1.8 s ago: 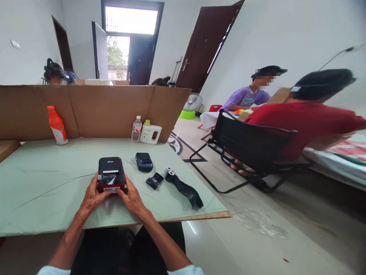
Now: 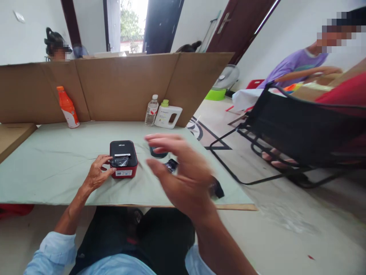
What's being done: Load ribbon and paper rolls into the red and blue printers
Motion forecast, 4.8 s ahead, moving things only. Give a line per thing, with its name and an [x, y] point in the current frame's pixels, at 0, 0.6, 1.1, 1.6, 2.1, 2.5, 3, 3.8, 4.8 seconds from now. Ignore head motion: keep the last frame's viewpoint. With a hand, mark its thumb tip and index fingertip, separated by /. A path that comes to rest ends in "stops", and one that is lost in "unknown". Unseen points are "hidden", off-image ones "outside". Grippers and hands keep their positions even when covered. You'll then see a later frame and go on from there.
red and black printer: [123, 159] [120, 158] [120, 158] [120, 160] [121, 161] [120, 158] [117, 159] [155, 144] [155, 144]
white roll with black ribbon strip: hidden hidden hidden hidden hidden hidden hidden [121, 157] [156, 124]
left hand: [115, 169]/[115, 159] [114, 170]/[113, 161] [114, 169]/[113, 163] [109, 162]/[111, 158] [108, 151]/[111, 145] [113, 151]/[113, 140] [114, 153]/[114, 141] [113, 152]/[113, 140] [149, 137]/[146, 132]
right hand: [146, 164]/[146, 142] [119, 167]/[124, 148] [119, 168]/[122, 152] [121, 163]/[120, 151] [120, 149]/[118, 146] [120, 144]/[118, 144] [125, 148]/[122, 148] [123, 152]/[120, 154] [170, 114]/[170, 120]

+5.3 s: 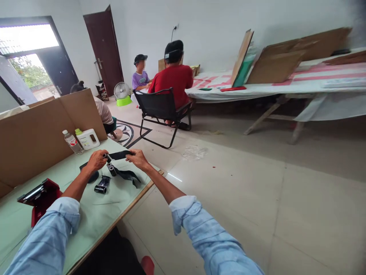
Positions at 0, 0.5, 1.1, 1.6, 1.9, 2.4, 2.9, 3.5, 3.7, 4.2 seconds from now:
white roll with black ribbon strip: [114, 156] [116, 163] [120, 172] [119, 178] [118, 179] [118, 178] [118, 183] stops
white roll with black ribbon strip: [123, 174] [123, 174] [123, 174] [123, 174] [123, 174] [123, 174] [117, 186] [113, 207] [95, 219] [66, 249]
left hand: [105, 158]/[110, 154] [108, 161]/[112, 158] [115, 178]/[118, 169] [110, 190]/[114, 172] [108, 189]/[108, 166] [102, 188]/[104, 171] [108, 186]/[109, 184] [102, 199]/[107, 191] [88, 215]/[95, 208] [51, 250]/[57, 240]
right hand: [126, 156]/[126, 157] [127, 164]/[129, 166] [130, 175]/[131, 178] [131, 181]/[132, 184] [131, 182]/[131, 186] [135, 184]/[132, 189] [136, 189]/[127, 180] [135, 210]/[134, 209] [119, 219]/[117, 207] [77, 230]/[62, 230]

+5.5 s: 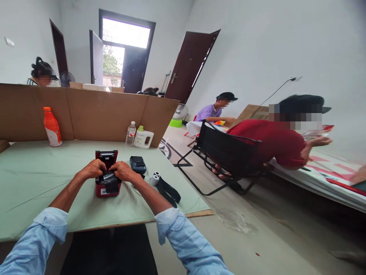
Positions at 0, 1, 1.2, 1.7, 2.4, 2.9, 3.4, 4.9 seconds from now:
red and black printer: [107, 176] [107, 176] [108, 178] [108, 177] [109, 177] [78, 170] [75, 171] [74, 173]
white roll with black ribbon strip: [109, 180] [109, 186] [109, 187] [108, 182] [109, 184] [77, 177] [72, 178] [73, 179]
left hand: [101, 174]/[106, 175] [99, 163]/[100, 155] [99, 181]/[101, 166] [101, 190]/[100, 172] [102, 191]/[101, 172] [73, 183]/[72, 166] unknown
right hand: [117, 174]/[106, 173] [115, 188]/[106, 179] [114, 190]/[106, 183] [112, 191]/[115, 170] [110, 192]/[117, 171] [82, 185]/[89, 163] [82, 188]/[86, 168] [146, 179]/[150, 171]

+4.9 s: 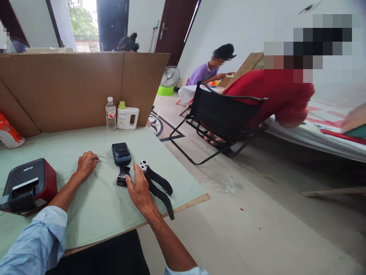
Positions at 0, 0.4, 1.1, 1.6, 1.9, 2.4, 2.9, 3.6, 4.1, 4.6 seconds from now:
small blue printer: [121, 154] [121, 154] [123, 155] [105, 167] [100, 180] stops
left hand: [97, 160]/[99, 161] [99, 159]/[100, 158] [119, 167]/[119, 143] [100, 182]/[99, 153] [94, 199]/[94, 168] [96, 196]/[90, 170] [95, 193]/[89, 170] [94, 191]/[89, 170] [91, 187]/[89, 170] [90, 181]/[91, 168]
right hand: [127, 175]/[132, 163] [123, 172]/[133, 159] [124, 160]/[130, 151] [110, 178]/[111, 163] [103, 196]/[106, 179] [102, 195]/[104, 178] [102, 193]/[102, 179] stops

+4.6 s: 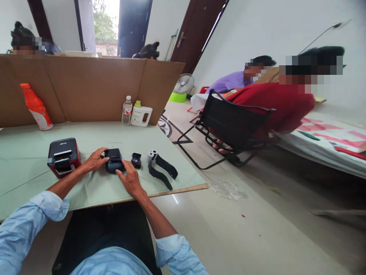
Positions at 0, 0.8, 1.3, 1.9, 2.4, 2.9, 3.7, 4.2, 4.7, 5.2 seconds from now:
left hand: [109, 159]/[109, 150] [112, 170]/[110, 151] [111, 170]/[108, 151] [110, 165]/[107, 153] [105, 162]/[107, 155] [103, 161]/[108, 158] [103, 158]/[104, 158] [102, 158]/[104, 159] [103, 159]/[103, 159] [105, 156]/[107, 150]
right hand: [118, 170]/[118, 160] [121, 160]/[120, 154] [118, 160]/[117, 153] [116, 163]/[119, 152] stops

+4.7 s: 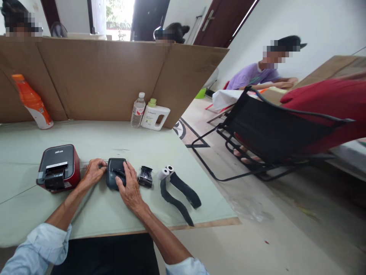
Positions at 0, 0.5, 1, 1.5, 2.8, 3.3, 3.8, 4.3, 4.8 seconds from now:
small black wrapped roll: [145, 180] [145, 180] [145, 180] [145, 180] [145, 180] [145, 180] [145, 180] [144, 178] [143, 173]
left hand: [104, 168]/[105, 168] [107, 167]/[110, 159] [111, 169]/[115, 159] [112, 162]/[115, 156] stops
right hand: [119, 177]/[123, 161] [118, 176]/[123, 161] [122, 175]/[118, 170] [123, 171]/[118, 169] [125, 171]/[124, 162] [132, 173]/[133, 164] [169, 179]/[166, 165] [144, 181]/[144, 173] [143, 176]/[144, 174]

